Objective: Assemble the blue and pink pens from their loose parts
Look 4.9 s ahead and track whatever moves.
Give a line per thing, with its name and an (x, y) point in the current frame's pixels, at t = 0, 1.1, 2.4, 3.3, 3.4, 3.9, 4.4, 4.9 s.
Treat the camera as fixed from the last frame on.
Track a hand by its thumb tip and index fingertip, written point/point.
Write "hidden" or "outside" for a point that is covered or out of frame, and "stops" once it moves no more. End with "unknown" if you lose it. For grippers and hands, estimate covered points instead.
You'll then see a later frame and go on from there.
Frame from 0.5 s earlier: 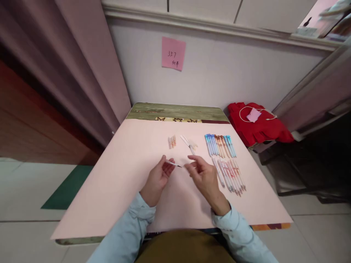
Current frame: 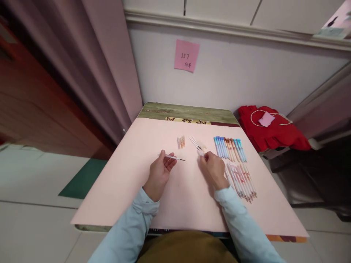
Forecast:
white pen barrel with refill: (174, 158) (188, 158) (190, 159) (191, 161) (192, 162) (191, 162) (188, 167) (211, 167)
small clear pen tip: (201, 153) (202, 167) (201, 167) (204, 173) (204, 173) hidden hidden hidden
left hand: (165, 151)/(167, 154) (182, 146)/(183, 152) (186, 148)/(184, 154) (188, 150)/(185, 156) (189, 149)/(185, 155) (189, 149)/(185, 154) (190, 155)/(185, 159) (199, 159)/(194, 163)
right hand: (203, 157)/(205, 159) (203, 170)/(202, 170) (203, 166)/(202, 173) (199, 167)/(198, 172) (195, 170)/(200, 168) (195, 170)/(198, 171) (190, 177)/(193, 175) (216, 178)/(217, 180)

